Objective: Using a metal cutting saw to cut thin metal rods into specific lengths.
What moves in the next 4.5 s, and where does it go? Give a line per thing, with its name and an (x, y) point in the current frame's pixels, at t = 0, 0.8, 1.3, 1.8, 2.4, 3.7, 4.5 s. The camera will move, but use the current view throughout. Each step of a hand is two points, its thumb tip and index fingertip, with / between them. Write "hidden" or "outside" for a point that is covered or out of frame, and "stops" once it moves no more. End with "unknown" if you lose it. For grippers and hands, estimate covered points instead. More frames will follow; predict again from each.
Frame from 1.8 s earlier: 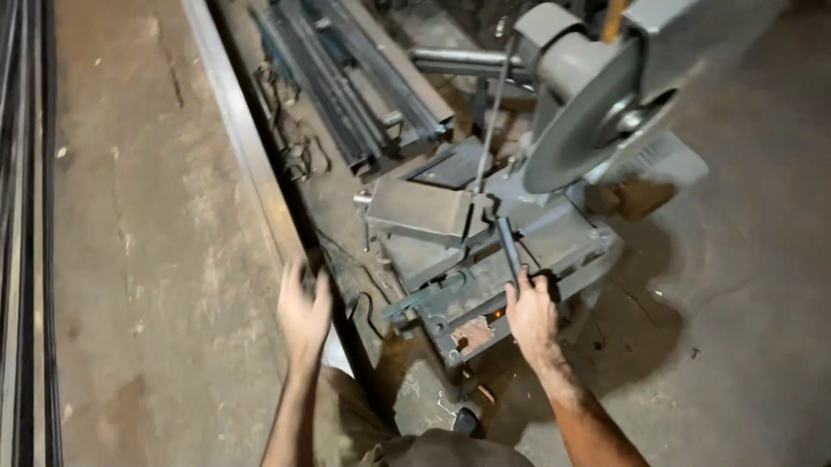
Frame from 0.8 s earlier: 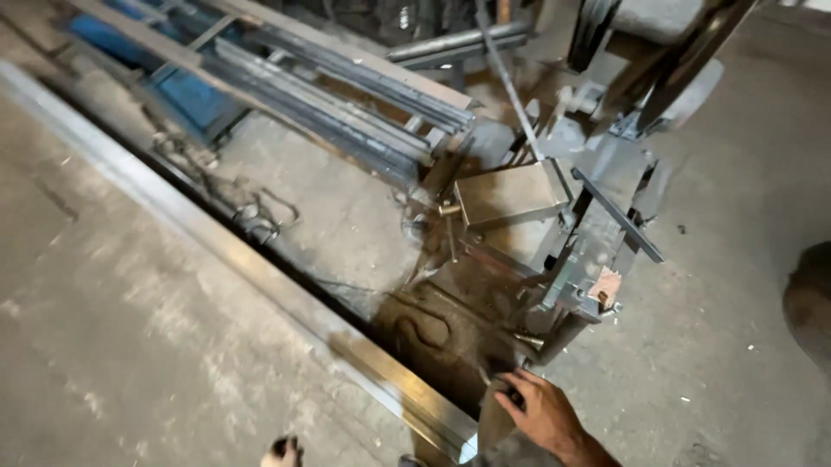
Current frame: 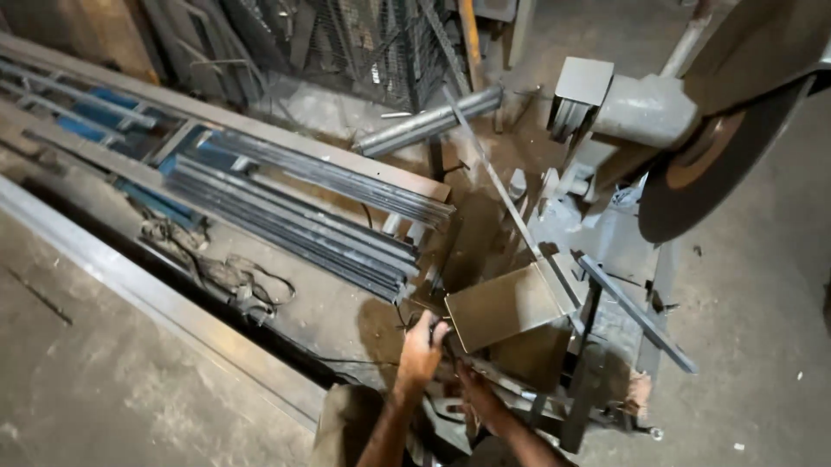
steel vise screw handle: (443, 337) (452, 351) (443, 343) (448, 365) (440, 343) (431, 335) (424, 322)
left hand: (444, 323)/(439, 319) (451, 339)/(443, 328) (447, 317)/(436, 312) (477, 317)/(471, 299) (464, 298)/(469, 294) (431, 299)/(429, 300) (426, 340)/(431, 326)
right hand: (454, 378)/(452, 373) (457, 375)/(465, 384) (452, 360)/(448, 368) (453, 364)/(441, 379) (452, 363)/(445, 376) (437, 354)/(460, 359) (432, 315)/(432, 341)

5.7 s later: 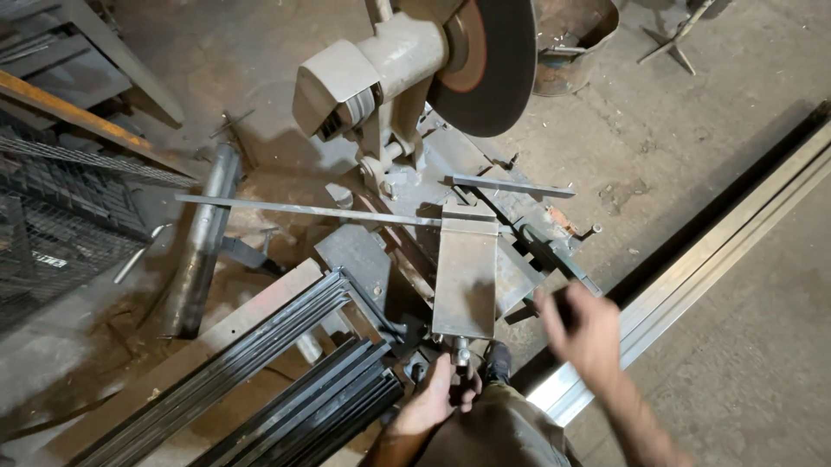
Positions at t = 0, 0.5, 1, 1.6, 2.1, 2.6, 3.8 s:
long thin metal rod: (340, 213) (340, 213) (340, 213) (340, 213) (342, 210) (329, 203) (288, 98)
short metal rod piece: (510, 187) (518, 188) (523, 203) stops
left hand: (447, 349)/(469, 370) (449, 379)/(469, 401) (448, 353)/(472, 375) (410, 300)/(406, 298) (417, 220)/(413, 217) (412, 217)/(410, 214) (423, 173)/(410, 167)
right hand: (535, 294)/(555, 306) (552, 199)/(547, 188) (549, 210)/(540, 200) (538, 297)/(544, 291) (456, 373)/(459, 357) (497, 365)/(505, 354) (522, 413)/(529, 399)

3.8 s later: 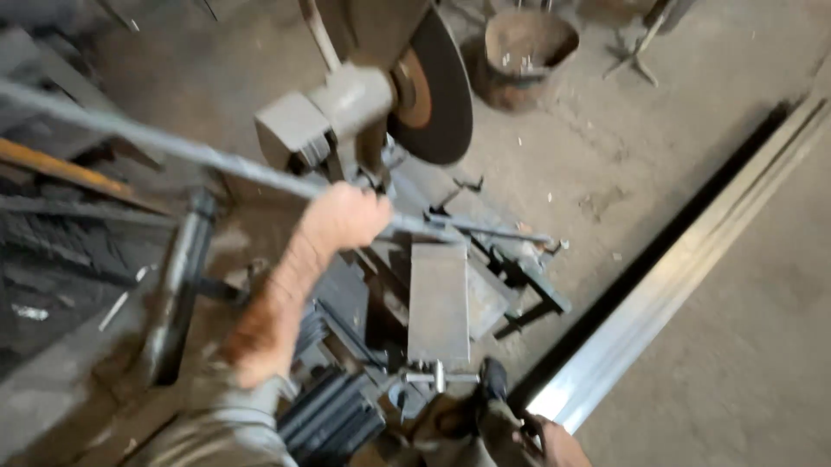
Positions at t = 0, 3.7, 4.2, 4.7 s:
long thin metal rod: (240, 166) (560, 142) (550, 156) (529, 174)
left hand: (380, 217)/(367, 213) (518, 126)/(525, 121) (513, 134)/(523, 128) (512, 137)/(523, 131)

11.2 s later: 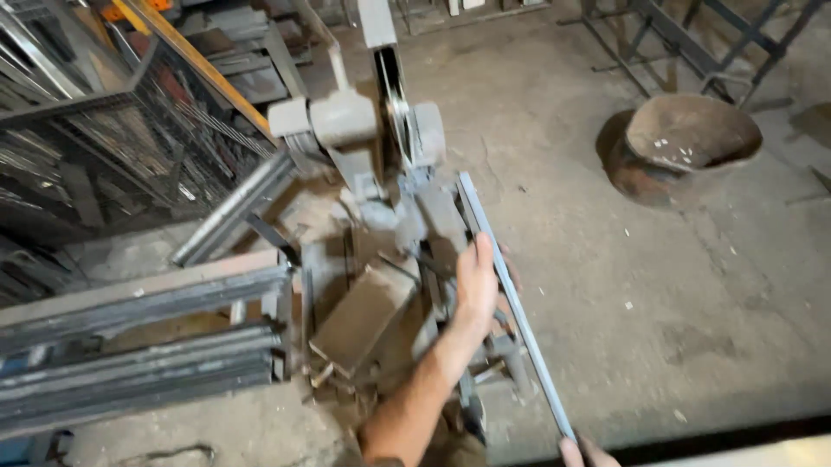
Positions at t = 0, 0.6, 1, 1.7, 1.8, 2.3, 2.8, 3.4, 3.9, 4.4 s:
long thin metal rod: (514, 305) (479, 305) (477, 307) (479, 305) (478, 304) (481, 301) (477, 299) (470, 313) (467, 315) (476, 323)
left hand: (481, 232)/(503, 251) (447, 227)/(468, 247) (444, 230)/(465, 249) (445, 232)/(466, 250) (444, 233)/(466, 250) (445, 231)/(466, 246) (446, 232)/(465, 249) (445, 251)/(468, 267) (441, 253)/(462, 267) (451, 259)/(473, 276)
right hand: (570, 440)/(576, 429) (516, 422)/(525, 418) (514, 422)/(523, 414) (521, 414)/(527, 410) (521, 411)/(525, 414) (521, 411)/(524, 408) (519, 412)/(524, 406) (511, 429)/(516, 420) (506, 429)/(512, 422) (516, 442)/(520, 434)

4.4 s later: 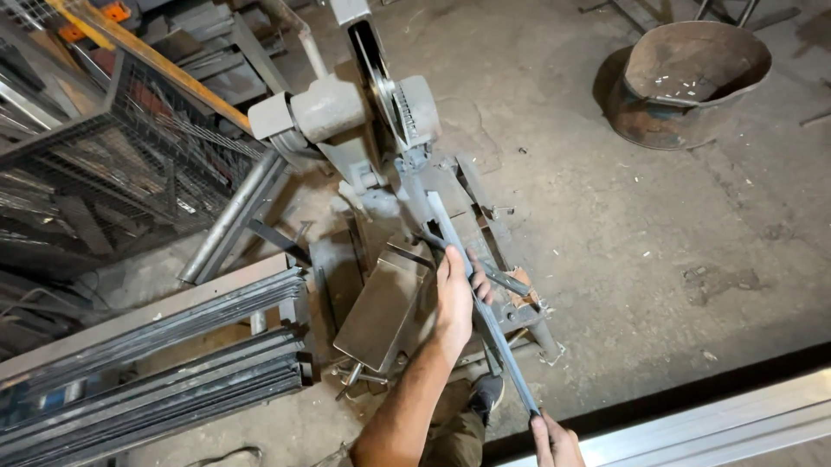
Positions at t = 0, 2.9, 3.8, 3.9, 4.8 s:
long thin metal rod: (483, 306) (544, 334) (478, 273) stops
left hand: (447, 247)/(472, 261) (512, 283)/(534, 289) (449, 219)/(478, 230) (446, 218)/(475, 231) (439, 219)/(464, 229)
right hand: (538, 417)/(541, 408) (611, 452)/(608, 444) (514, 386)/(503, 390) (509, 385)/(498, 385) (517, 377)/(521, 371)

